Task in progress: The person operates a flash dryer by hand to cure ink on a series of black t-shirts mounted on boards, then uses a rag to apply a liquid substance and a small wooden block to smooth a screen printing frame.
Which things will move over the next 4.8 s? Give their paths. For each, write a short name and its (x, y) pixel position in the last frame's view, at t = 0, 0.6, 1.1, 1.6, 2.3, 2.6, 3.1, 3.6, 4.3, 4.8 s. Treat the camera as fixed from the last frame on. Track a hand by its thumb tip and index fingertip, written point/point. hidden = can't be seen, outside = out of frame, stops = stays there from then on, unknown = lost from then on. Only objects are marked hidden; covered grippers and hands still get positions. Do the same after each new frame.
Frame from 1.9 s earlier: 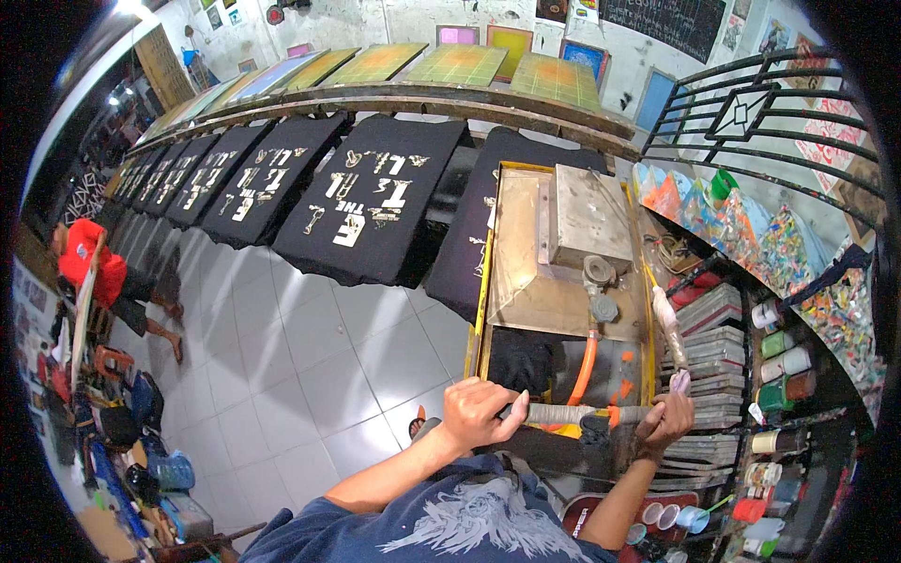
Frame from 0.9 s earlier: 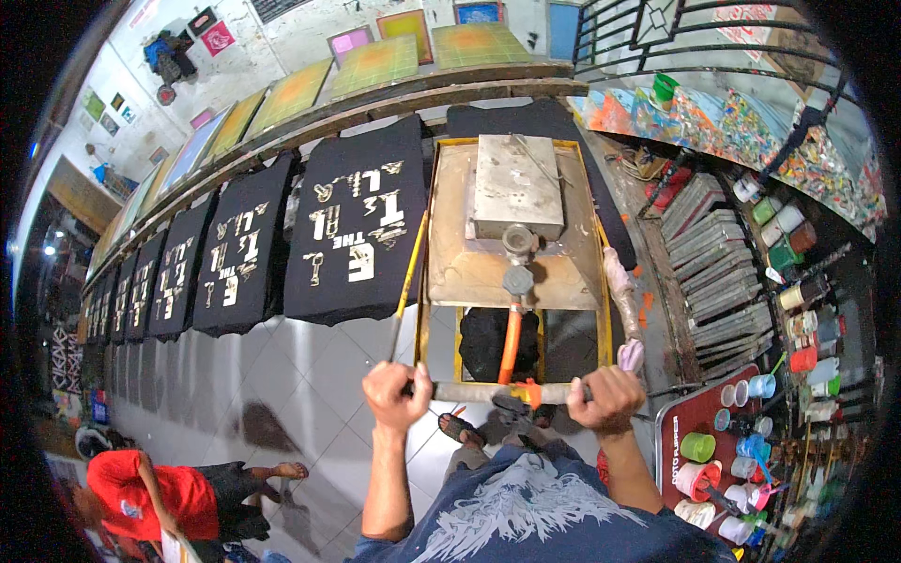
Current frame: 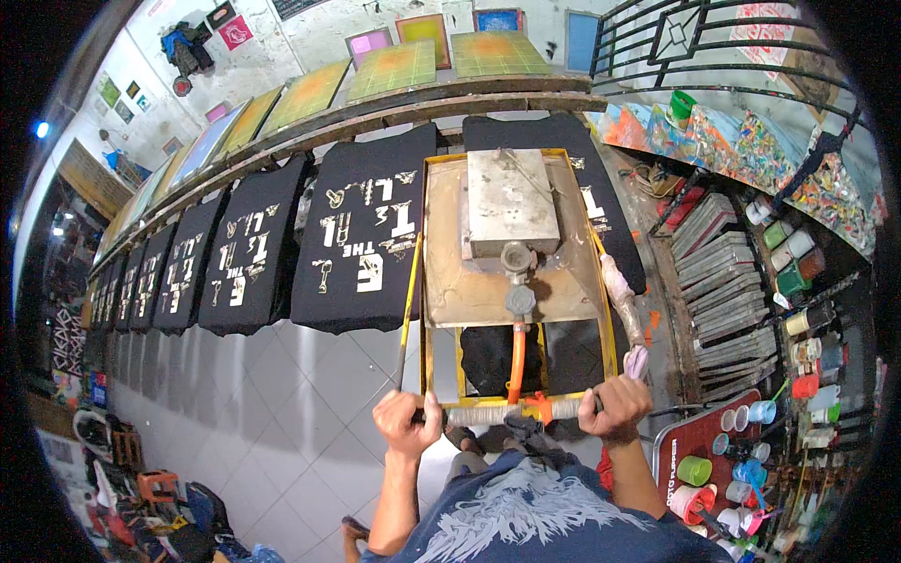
left hand: (430, 392)/(421, 413) (415, 387)/(411, 408) (425, 394)/(418, 409) (440, 393)/(433, 403) stops
right hand: (590, 391)/(602, 400) (579, 387)/(598, 401) (591, 384)/(600, 389) (603, 378)/(610, 381) (610, 377)/(614, 375) stops

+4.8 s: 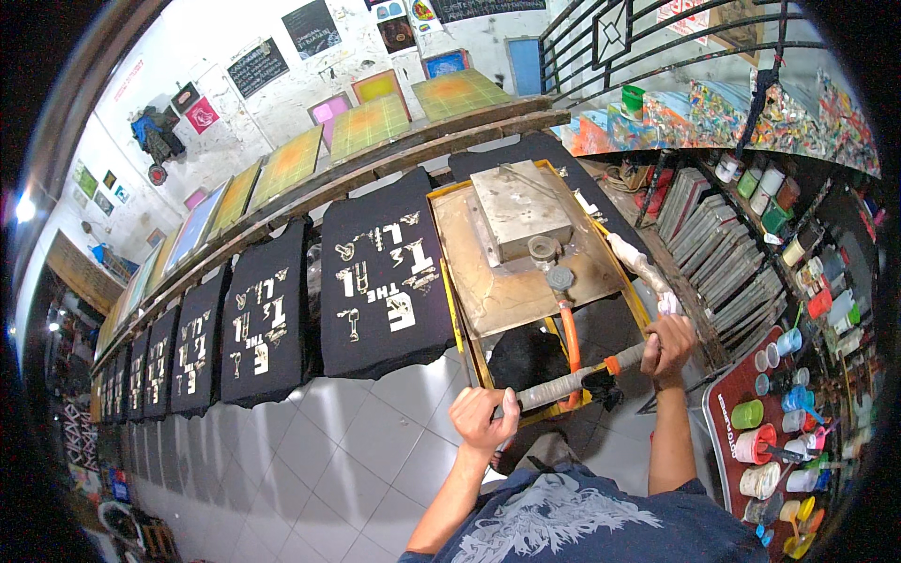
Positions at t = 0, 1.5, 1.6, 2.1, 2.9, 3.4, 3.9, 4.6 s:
yellow-framed metal flash dryer: (532, 253) (418, 241) (413, 237) (425, 218) (411, 228) (408, 222) (400, 221) (396, 214)
left hand: (508, 390)/(503, 401) (360, 377)/(368, 397) (350, 368)/(355, 387) (372, 322)/(377, 341) (378, 335)/(382, 350) (381, 335)/(389, 350) (388, 333)/(395, 347) (394, 330)/(401, 344)
right hand: (652, 333)/(654, 333) (482, 293)/(500, 296) (468, 283)/(487, 287) (477, 232)/(490, 234) (576, 287)/(595, 259) (579, 287)/(597, 264) (534, 242)/(534, 210) (489, 235)/(513, 239)

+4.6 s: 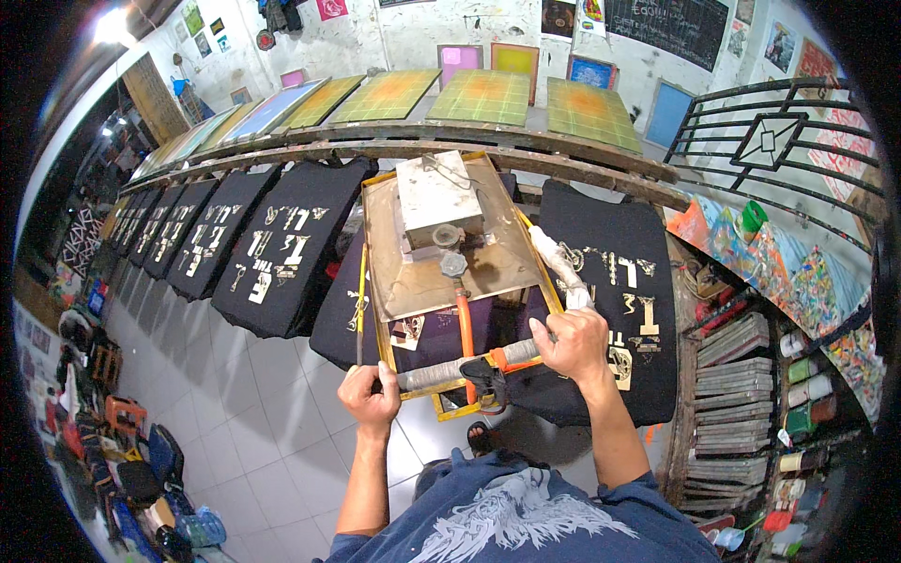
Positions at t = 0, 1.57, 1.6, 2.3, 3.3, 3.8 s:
yellow-framed metal flash dryer: (448, 242) (451, 243) (452, 242) (456, 244) (443, 255) (438, 257)
right hand: (533, 321)/(555, 338) (538, 342)/(558, 353) (538, 342)/(558, 353) (536, 337)/(558, 350) (558, 327)/(570, 343) (561, 321)/(572, 340)

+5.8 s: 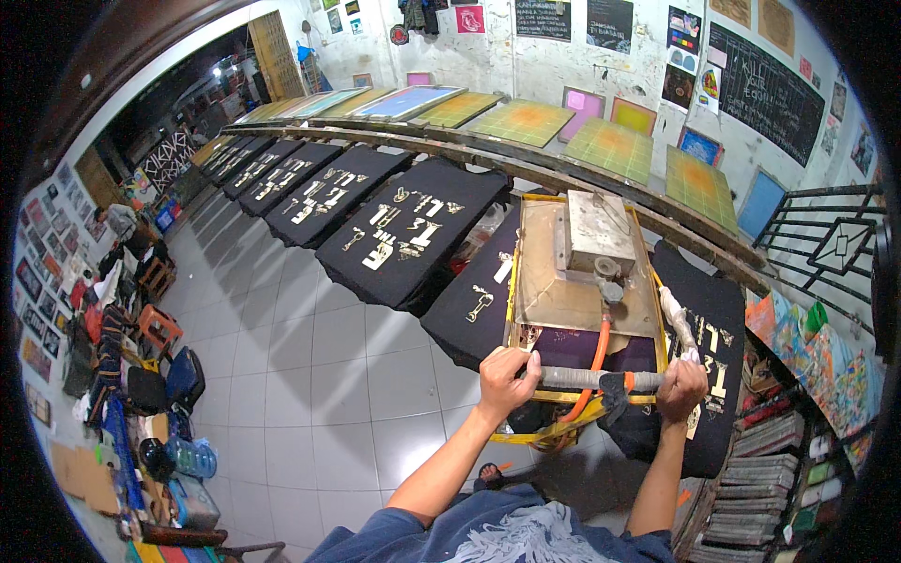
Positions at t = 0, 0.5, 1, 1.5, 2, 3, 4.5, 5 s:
yellow-framed metal flash dryer: (591, 273) (591, 272) (590, 274) (598, 278) (598, 276) (525, 265) (503, 233) (508, 234)
left hand: (535, 356)/(529, 364) (533, 356)/(527, 364) (533, 355)/(528, 364) (530, 355)/(524, 366) (528, 354)/(522, 372) (405, 366)/(403, 380) (395, 276)/(395, 287) (427, 332)/(406, 305)
right hand: (675, 361)/(674, 377) (674, 359)/(674, 377) (675, 359)/(677, 377) (673, 358)/(675, 380) (671, 361)/(673, 380) (567, 373)/(580, 393) (519, 327)/(526, 341) (484, 353)/(522, 352)

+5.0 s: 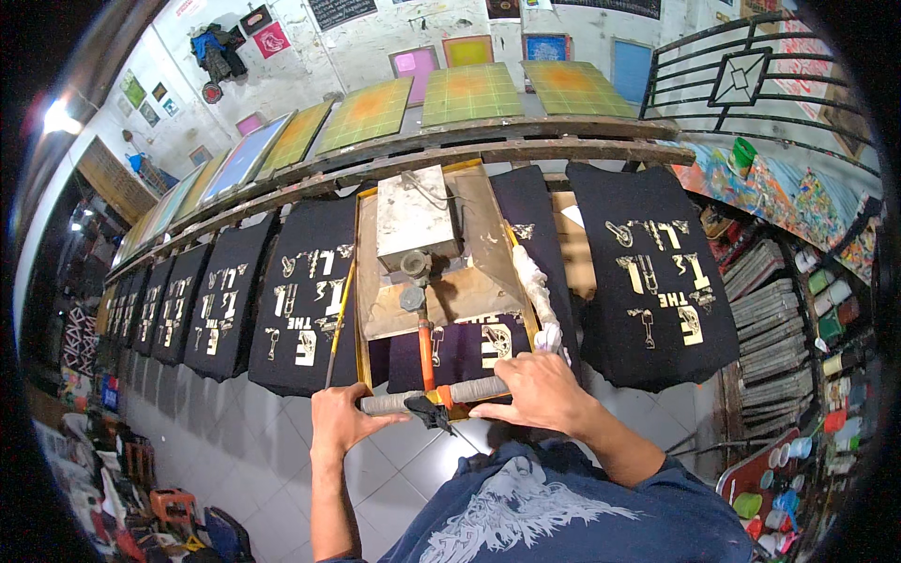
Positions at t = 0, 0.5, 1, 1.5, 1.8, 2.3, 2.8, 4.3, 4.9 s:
left hand: (405, 415)/(367, 399) (381, 394)/(361, 405) (377, 390)/(357, 408) stops

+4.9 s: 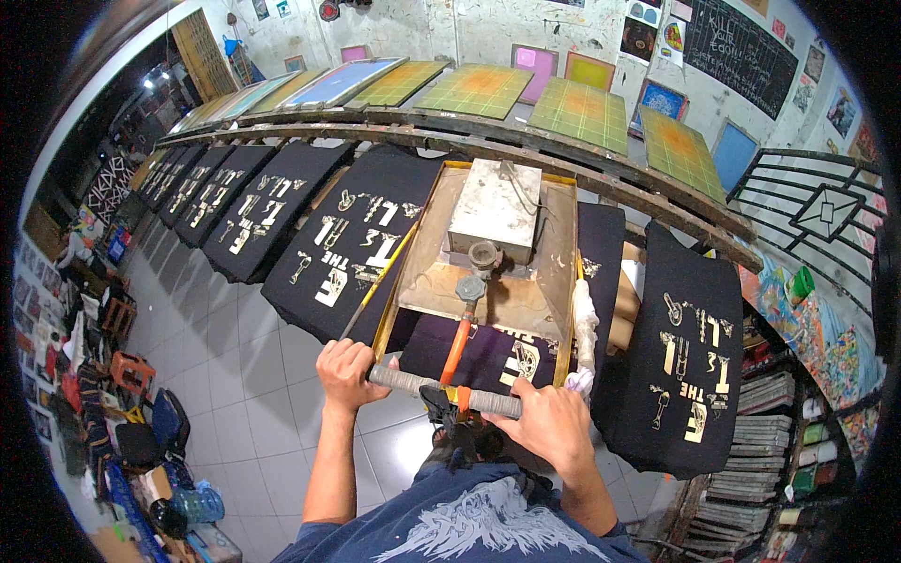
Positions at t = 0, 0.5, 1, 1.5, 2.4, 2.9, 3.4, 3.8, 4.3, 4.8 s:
yellow-framed metal flash dryer: (486, 258) (486, 257) (486, 257) (483, 258) (492, 335) (466, 318) (474, 315) (476, 313) (461, 311) (449, 306)
left hand: (389, 358)/(363, 369) (391, 358)/(365, 368) (391, 357)/(366, 369) (394, 365)/(366, 377) (362, 340)/(336, 324) (353, 275)/(338, 262) (352, 271)/(334, 263) (360, 274)/(343, 267) (364, 286)/(347, 271) (363, 292)/(347, 275)
right hand: (488, 417)/(520, 401) (488, 418)/(521, 401) (488, 417)/(521, 400) (485, 428)/(531, 409) (362, 434)/(398, 478) (322, 368)/(345, 399) (323, 374)/(344, 398) (344, 395)/(361, 407) (363, 408)/(379, 420) (373, 403)/(375, 423)

